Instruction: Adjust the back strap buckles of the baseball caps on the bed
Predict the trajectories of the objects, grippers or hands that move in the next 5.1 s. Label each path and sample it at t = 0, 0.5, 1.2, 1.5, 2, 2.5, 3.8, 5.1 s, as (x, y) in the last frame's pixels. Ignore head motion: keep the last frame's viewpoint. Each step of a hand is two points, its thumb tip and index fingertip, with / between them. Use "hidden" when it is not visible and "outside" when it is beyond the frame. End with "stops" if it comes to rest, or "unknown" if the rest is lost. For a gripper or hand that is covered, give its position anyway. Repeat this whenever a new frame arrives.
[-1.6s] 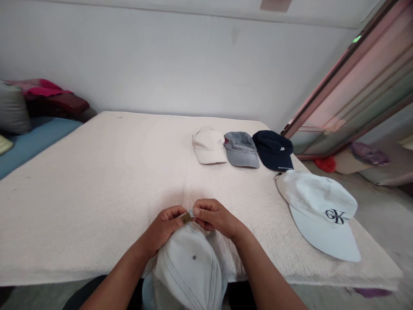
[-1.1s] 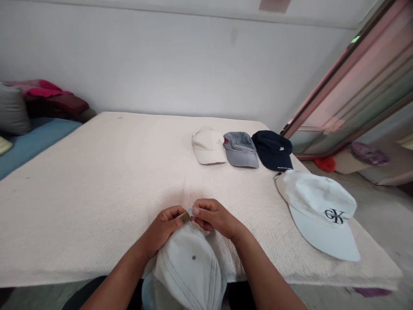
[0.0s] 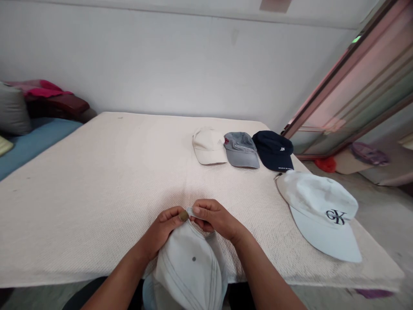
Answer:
white baseball cap with navy polo player logo: (187, 269) (187, 270) (187, 275) stops
left hand: (187, 215)/(189, 219) (186, 215)/(187, 222) (187, 220)/(188, 227) (186, 224)/(186, 231) (187, 225)/(185, 232) (187, 227)/(187, 233) (189, 221)/(187, 228) (190, 222)/(189, 229)
right hand: (194, 209)/(196, 220) (195, 210)/(197, 221) (192, 220)/(196, 230) (193, 225)/(198, 234) (194, 223)/(198, 227) stops

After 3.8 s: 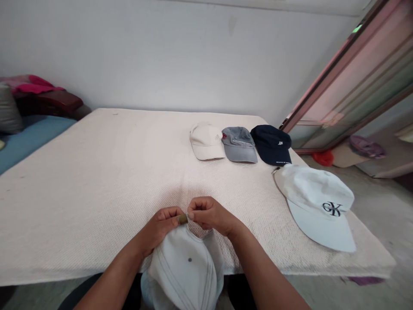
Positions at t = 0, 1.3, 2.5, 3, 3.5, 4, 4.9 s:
left hand: (185, 217)/(184, 224) (187, 218)/(186, 224) (187, 223)/(195, 219) (181, 222)/(183, 222) (183, 223)/(186, 222) (184, 226)/(185, 224) (188, 233)/(187, 229)
right hand: (189, 216)/(193, 217) (188, 218)/(192, 220) (189, 216)/(181, 213) (190, 217)/(193, 221) (191, 213)/(191, 220) (191, 222)/(195, 226) (188, 223)/(192, 228)

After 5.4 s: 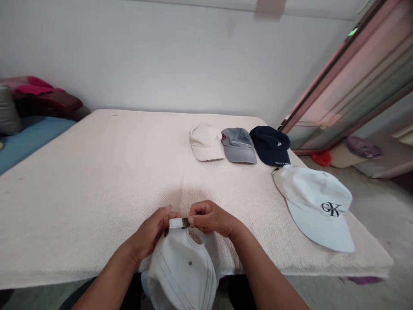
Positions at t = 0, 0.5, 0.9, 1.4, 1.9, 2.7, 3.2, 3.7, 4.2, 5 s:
left hand: (177, 210)/(182, 226) (181, 221)/(184, 235) (182, 221)/(180, 234) (181, 219)/(172, 231) (180, 218)/(172, 231) (178, 223)/(183, 221) (186, 228)/(184, 229) (181, 231)/(186, 234) (185, 225)/(184, 234) (187, 221)/(188, 229)
right hand: (189, 220)/(195, 225) (190, 226)/(192, 230) (191, 222)/(194, 226) (189, 218)/(193, 223) (192, 216)/(196, 222) (192, 218)/(194, 224) (187, 224)/(191, 229) (184, 229)/(191, 231) (186, 226)/(190, 230) (186, 221)/(190, 226)

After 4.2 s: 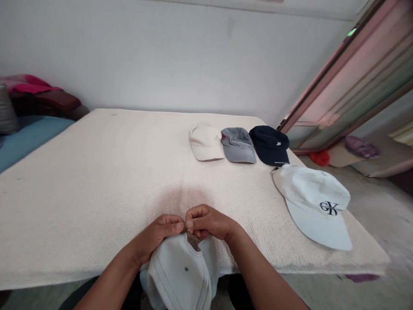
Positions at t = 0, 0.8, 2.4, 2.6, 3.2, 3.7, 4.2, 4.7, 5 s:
white baseball cap with navy polo player logo: (181, 275) (182, 271) (188, 245) (199, 242) (184, 239) (191, 231) (198, 228) (182, 222) (212, 225)
right hand: (186, 226)/(190, 230) (187, 221)/(191, 226) (203, 195)/(202, 207) (215, 185)/(213, 196) (210, 187)/(206, 194) (212, 185)/(211, 188) (212, 184)/(213, 187) (209, 193)/(200, 196) (230, 195)/(227, 194)

